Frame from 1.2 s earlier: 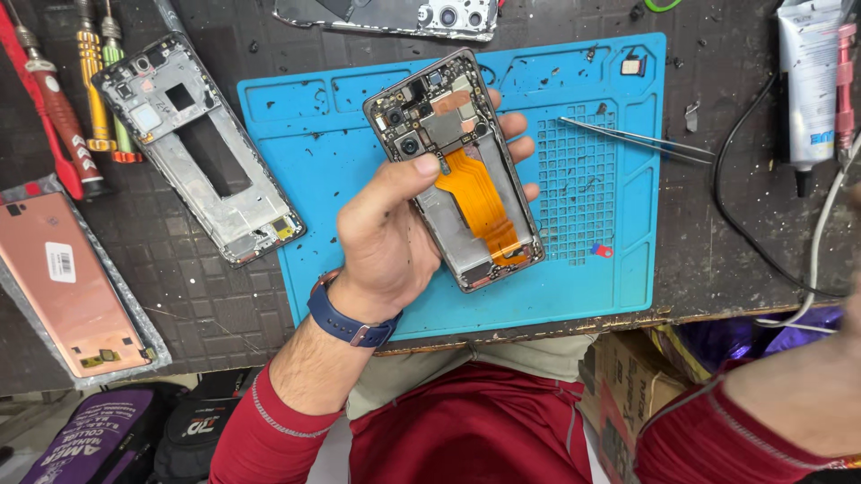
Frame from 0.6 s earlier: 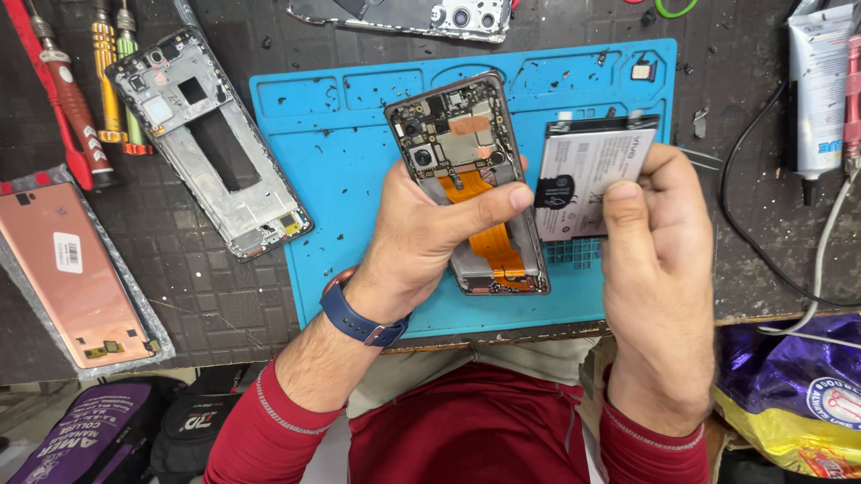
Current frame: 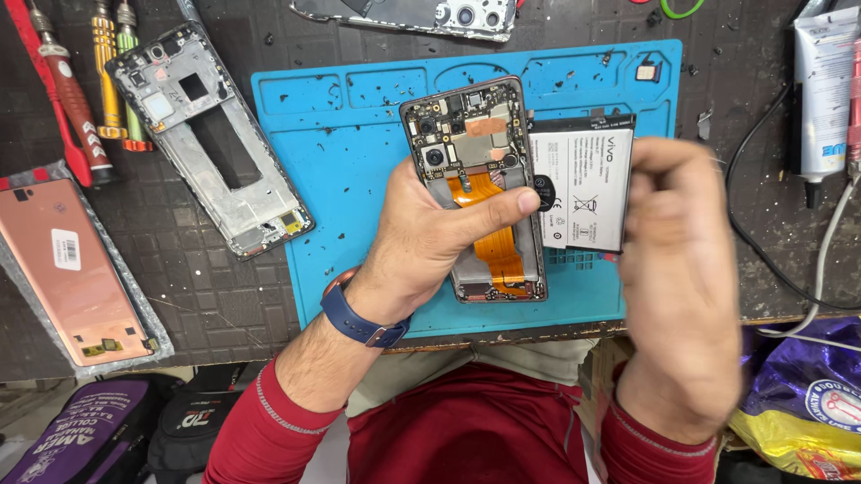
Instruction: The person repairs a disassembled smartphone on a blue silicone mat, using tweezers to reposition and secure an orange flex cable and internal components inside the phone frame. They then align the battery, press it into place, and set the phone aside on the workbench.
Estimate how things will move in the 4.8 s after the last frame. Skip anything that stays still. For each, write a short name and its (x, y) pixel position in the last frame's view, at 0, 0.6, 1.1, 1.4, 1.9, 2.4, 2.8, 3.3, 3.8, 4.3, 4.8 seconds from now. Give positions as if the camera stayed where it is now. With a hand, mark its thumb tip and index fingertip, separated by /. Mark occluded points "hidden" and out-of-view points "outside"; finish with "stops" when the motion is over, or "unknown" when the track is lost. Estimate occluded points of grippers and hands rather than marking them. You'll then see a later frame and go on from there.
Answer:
open smartphone with orange flex cable: (474, 188) (472, 188) (479, 190) (478, 182) (473, 176) (473, 175) (495, 175) (504, 186) (526, 203) (526, 206) (511, 196)
white Vivo phone battery: (581, 186) (579, 181) (628, 168) (584, 217) (494, 219) (492, 213) (503, 216) (507, 225) (517, 244) (516, 245) (505, 235)
left hand: (529, 202)/(524, 139) (522, 200)/(509, 132) (507, 183)/(522, 139) (460, 142)/(508, 108) (450, 137)/(506, 98) (479, 193)/(499, 96) (487, 198)/(515, 102) (504, 181)/(523, 121) (518, 201)/(523, 146) (518, 203)/(525, 143) (501, 197)/(510, 138)
right hand: (669, 198)/(625, 189) (817, 232)/(850, 186) (636, 182)/(655, 160) (598, 243)/(660, 200) (512, 237)/(537, 191) (505, 228)/(544, 172) (515, 228)/(558, 172) (550, 208)/(596, 153) (546, 147)/(556, 127) (547, 147)/(557, 131) (562, 129)/(548, 111)

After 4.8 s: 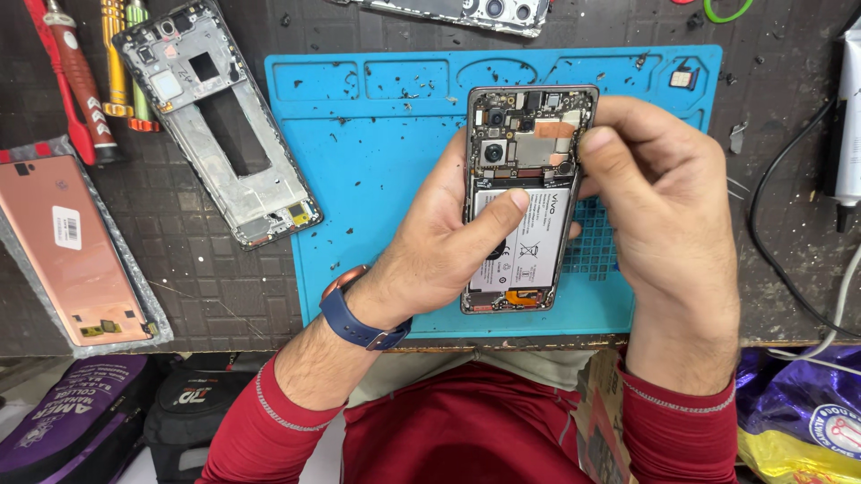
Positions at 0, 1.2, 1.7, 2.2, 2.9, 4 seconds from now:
open smartphone with orange flex cable: (525, 198) (513, 186) (508, 184) (495, 173) (495, 155) (488, 192)
white Vivo phone battery: (517, 238) (511, 229) (506, 224) (502, 214) (515, 196) (485, 219)
left hand: (515, 199)/(528, 137) (513, 163)/(516, 121) (524, 176)/(519, 132) (505, 165)/(506, 106) (497, 163)/(464, 95) (306, 204)/(250, 183)
right hand: (584, 132)/(569, 111) (553, 159)/(562, 106) (547, 161)/(556, 122) (575, 157)/(596, 107) (551, 228)/(559, 190) (509, 227)/(521, 191)

